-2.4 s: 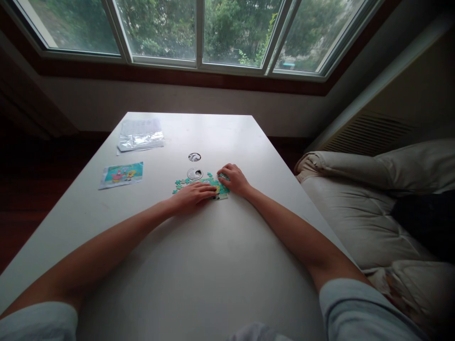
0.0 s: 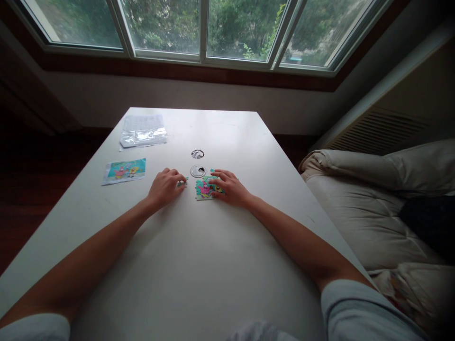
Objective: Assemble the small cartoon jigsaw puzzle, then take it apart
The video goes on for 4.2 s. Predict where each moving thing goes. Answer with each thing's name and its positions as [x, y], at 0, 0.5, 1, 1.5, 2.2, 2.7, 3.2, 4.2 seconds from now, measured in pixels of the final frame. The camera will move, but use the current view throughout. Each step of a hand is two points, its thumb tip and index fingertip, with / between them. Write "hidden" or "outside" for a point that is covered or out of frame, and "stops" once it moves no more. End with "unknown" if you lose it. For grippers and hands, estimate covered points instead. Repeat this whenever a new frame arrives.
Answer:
pale green corner jigsaw piece: [185, 185] [189, 187] [191, 187] [192, 191] [194, 195] [194, 196] [194, 197] hidden
left hand: [185, 185]/[186, 183] [190, 188]/[191, 188] [190, 189]/[194, 188] [193, 192]/[193, 191] [195, 194]/[196, 194] [193, 193]/[195, 194] [194, 192]/[191, 195] [203, 203]/[208, 200]
right hand: [212, 194]/[208, 184] [211, 196]/[207, 185] [211, 195]/[207, 185] [211, 196]/[206, 186] [211, 196]/[205, 185] [211, 196]/[205, 185] [211, 196]/[206, 185] [235, 170]/[231, 169]

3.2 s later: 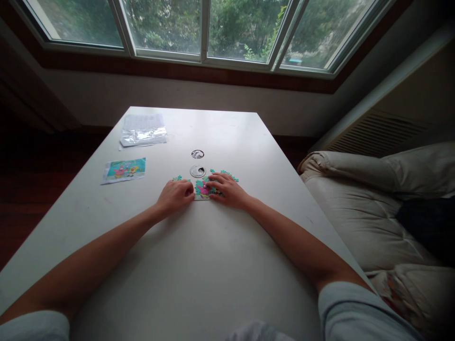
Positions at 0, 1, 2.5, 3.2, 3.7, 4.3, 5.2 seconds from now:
teal edge jigsaw piece: hidden hidden [173, 180] [191, 179] [205, 189] [229, 191] [228, 192]
left hand: [193, 193]/[191, 196] [202, 203]/[208, 201] [176, 179]/[176, 179] [193, 182]/[192, 178] [206, 190]/[203, 189] [210, 219]/[220, 202] [210, 218]/[219, 202]
right hand: [210, 197]/[205, 185] [235, 170]/[230, 170] [229, 178]/[227, 176] [219, 181]/[217, 181] [207, 190]/[209, 190] [228, 193]/[230, 193] [231, 195]/[233, 195]

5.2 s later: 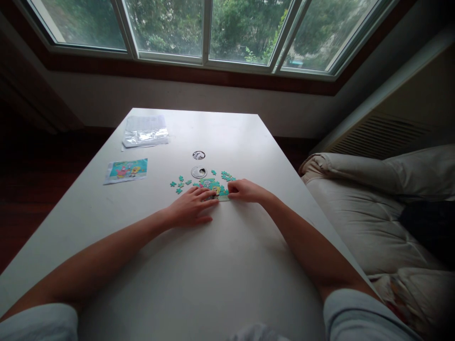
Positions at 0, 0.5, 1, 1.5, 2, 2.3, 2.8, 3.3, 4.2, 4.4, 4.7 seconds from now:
left hand: [212, 219]/[220, 203] [211, 219]/[220, 204] [213, 225]/[222, 208] [216, 236]/[220, 216] [178, 186]/[185, 176] [175, 187]/[177, 182] [180, 180]/[184, 175] [181, 183]/[187, 179] [184, 186]/[186, 183] stops
right hand: [232, 196]/[234, 196] [234, 178]/[234, 179] [235, 176]/[233, 177] [231, 178]/[230, 179] [234, 177]/[232, 178] [237, 176]/[235, 177] [235, 177]/[233, 178] [235, 177]/[232, 178] [236, 182]/[237, 181] stops

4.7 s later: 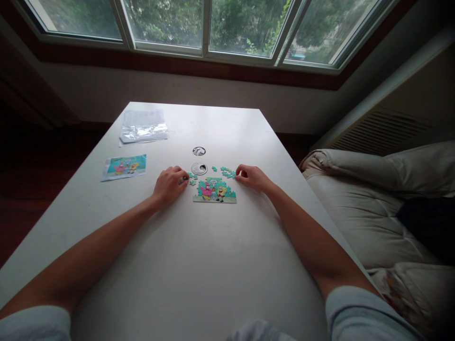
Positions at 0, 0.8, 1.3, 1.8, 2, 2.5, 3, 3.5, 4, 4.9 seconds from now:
teal jigsaw piece: [184, 179] [186, 180] [191, 175] [192, 177] [195, 179] [197, 185] [197, 188] [197, 190] [199, 191] hidden
left hand: [187, 180]/[189, 180] [187, 185]/[191, 182] [192, 178]/[192, 174] [193, 179]/[194, 179] [196, 183]/[197, 179] [198, 187]/[201, 186] [196, 190]/[200, 189] [195, 191]/[199, 193] [197, 195]/[197, 197] [198, 201]/[200, 198]
right hand: [237, 178]/[238, 177] [236, 177]/[238, 177] [237, 177]/[237, 177] [234, 174]/[235, 176] [228, 178]/[229, 180] [218, 189]/[219, 189] [217, 191]/[218, 189] [218, 190]/[217, 189] [228, 175]/[227, 177] [240, 165]/[238, 167]

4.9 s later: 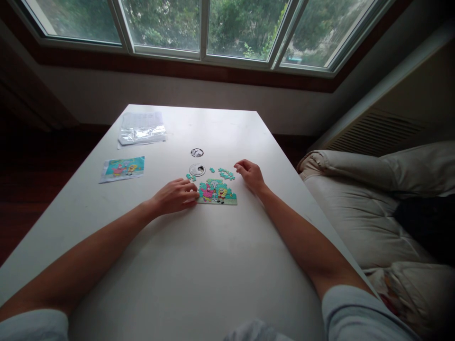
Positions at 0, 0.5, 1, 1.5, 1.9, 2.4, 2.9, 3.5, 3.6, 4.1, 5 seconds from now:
teal jigsaw piece: hidden [229, 171] [229, 171] [228, 173] [222, 170] [209, 178] [204, 182] stops
left hand: [196, 201]/[197, 198] [195, 201]/[199, 198] [204, 208]/[214, 199] [204, 209]/[214, 200] [202, 207]/[210, 201] [202, 207]/[209, 201] [203, 207]/[210, 201] [203, 206]/[210, 201] [203, 206]/[211, 199] [204, 205]/[211, 191] [181, 178]/[185, 178]
right hand: [237, 165]/[235, 168] [230, 172]/[229, 171] [230, 173]/[229, 172] [230, 175]/[228, 174] [223, 172]/[222, 170] [210, 181]/[207, 178] [206, 181]/[203, 182] [208, 180]/[206, 181] [213, 174]/[210, 175] [233, 162]/[230, 161] [226, 173]/[227, 173]

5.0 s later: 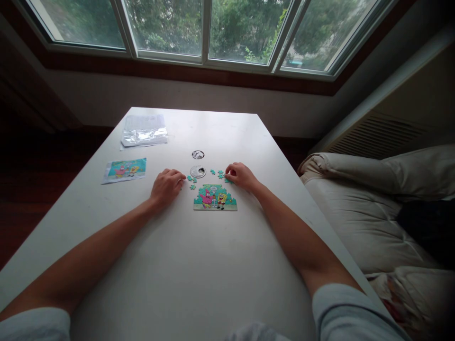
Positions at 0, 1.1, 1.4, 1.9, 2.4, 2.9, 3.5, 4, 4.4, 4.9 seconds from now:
left hand: [182, 180]/[186, 180] [191, 189]/[197, 187] [192, 188]/[195, 186] [195, 190]/[195, 188] [192, 191]/[195, 188] [195, 187]/[195, 186] [194, 187]/[196, 187] [194, 188]/[197, 188] stops
right hand: [226, 175]/[227, 175] [224, 169]/[223, 167] [224, 169]/[224, 167] [224, 169]/[223, 168] [216, 183]/[215, 178] [210, 192]/[209, 185] [209, 193]/[208, 186] [209, 193]/[208, 186] [209, 193]/[208, 187] [213, 184]/[212, 181]

